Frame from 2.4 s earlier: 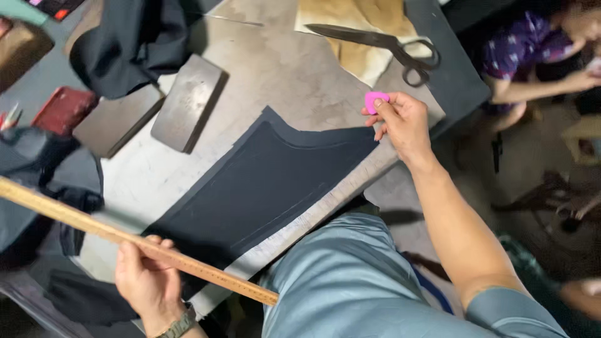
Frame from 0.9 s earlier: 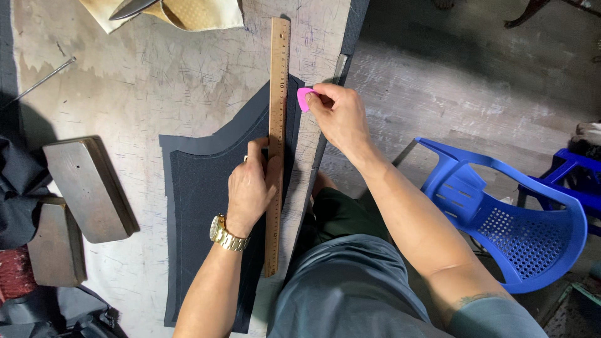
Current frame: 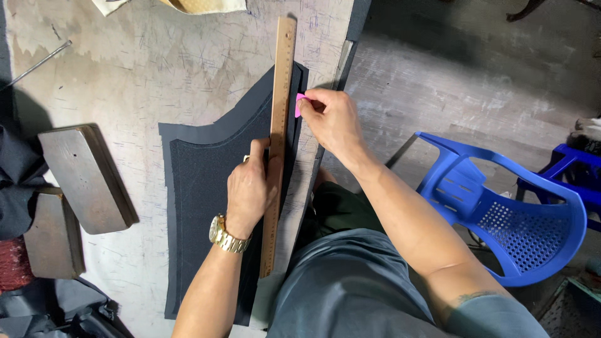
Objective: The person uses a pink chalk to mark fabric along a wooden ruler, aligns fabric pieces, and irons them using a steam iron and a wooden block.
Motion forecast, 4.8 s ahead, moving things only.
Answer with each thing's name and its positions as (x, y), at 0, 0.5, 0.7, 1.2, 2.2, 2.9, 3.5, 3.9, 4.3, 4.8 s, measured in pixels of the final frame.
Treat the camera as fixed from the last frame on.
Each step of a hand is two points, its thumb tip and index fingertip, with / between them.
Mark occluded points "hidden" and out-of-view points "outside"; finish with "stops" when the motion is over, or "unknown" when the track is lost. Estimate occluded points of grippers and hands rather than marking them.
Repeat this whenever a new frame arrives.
wooden ruler: (276, 146) (274, 170) (273, 171) (269, 185) (266, 205) (258, 217) (258, 227) (258, 227) (257, 227) (249, 246)
pink tailor's chalk: (300, 104) (301, 104) (299, 110) (297, 140) (296, 135) (292, 173) (293, 163) (292, 163) (282, 191) (285, 191)
left hand: (274, 162)/(269, 146) (273, 186)/(266, 172) (273, 186)/(266, 171) (266, 200)/(262, 185) (263, 217)/(259, 206) (254, 232)/(252, 217) (254, 242)/(251, 225) (254, 241)/(251, 226) (254, 242)/(251, 226) (246, 260)/(244, 244)
right hand: (299, 103)/(295, 101) (300, 102)/(298, 100) (299, 111)/(294, 110) (293, 139)/(291, 140) (294, 135)/(294, 128) (295, 174)/(294, 167) (293, 163)/(293, 156) (293, 163)/(291, 157) (284, 191)/(283, 187) (286, 192)/(284, 187)

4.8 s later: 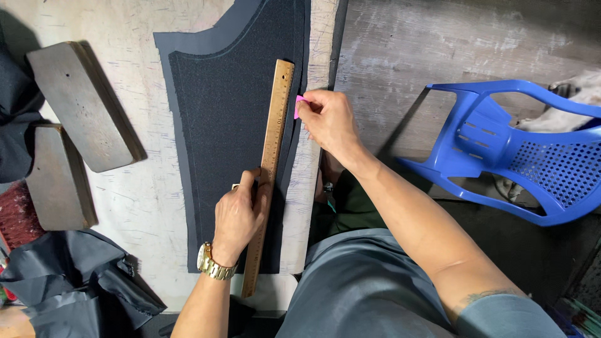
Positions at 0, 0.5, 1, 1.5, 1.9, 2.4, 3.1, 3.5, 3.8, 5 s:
wooden ruler: (268, 177) (268, 178) (261, 194) (261, 201) (260, 201) (260, 204) (259, 211) (259, 218) (258, 222) (257, 242)
pink tailor's chalk: (299, 106) (296, 114) (292, 136) (293, 134) (292, 137) (287, 167) (283, 175) (283, 189) (282, 188) (280, 209)
left hand: (265, 192)/(261, 175) (266, 192)/(260, 177) (258, 208)/(255, 193) (259, 215)/(255, 201) (259, 214)/(254, 203) (257, 221)/(253, 210) (257, 229)/(253, 217) (257, 237)/(253, 224) (256, 241)/(252, 230) (255, 261)/(250, 250)
right hand: (300, 106)/(298, 103) (297, 115)/(294, 114) (295, 137)/(292, 132) (295, 135)/(292, 130) (292, 139)/(291, 133) (287, 169)/(287, 162) (285, 178)/(281, 177) (283, 191)/(284, 183) (282, 190)/(283, 183) (278, 212)/(277, 208)

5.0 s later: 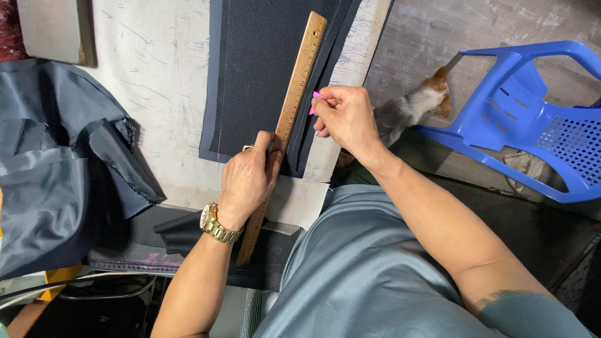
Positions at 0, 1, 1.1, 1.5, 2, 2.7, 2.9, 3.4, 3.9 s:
wooden ruler: (281, 139) (277, 156) (277, 159) (277, 161) (268, 155) (198, 179) (187, 176) (171, 132) (171, 132)
pink tailor's chalk: (315, 101) (299, 152) (299, 153) (289, 177) (338, 122) outside outside outside outside
left hand: (277, 156)/(273, 143) (276, 171)/(272, 161) (276, 175)/(271, 165) (276, 175)/(272, 166) (270, 168)/(264, 152) (200, 188)/(184, 179) (196, 181)/(172, 177) outside outside
right hand: (314, 102)/(311, 100) (296, 155)/(294, 159) (297, 155)/(294, 159) (292, 182)/(289, 182) (344, 123)/(343, 127) outside outside outside outside

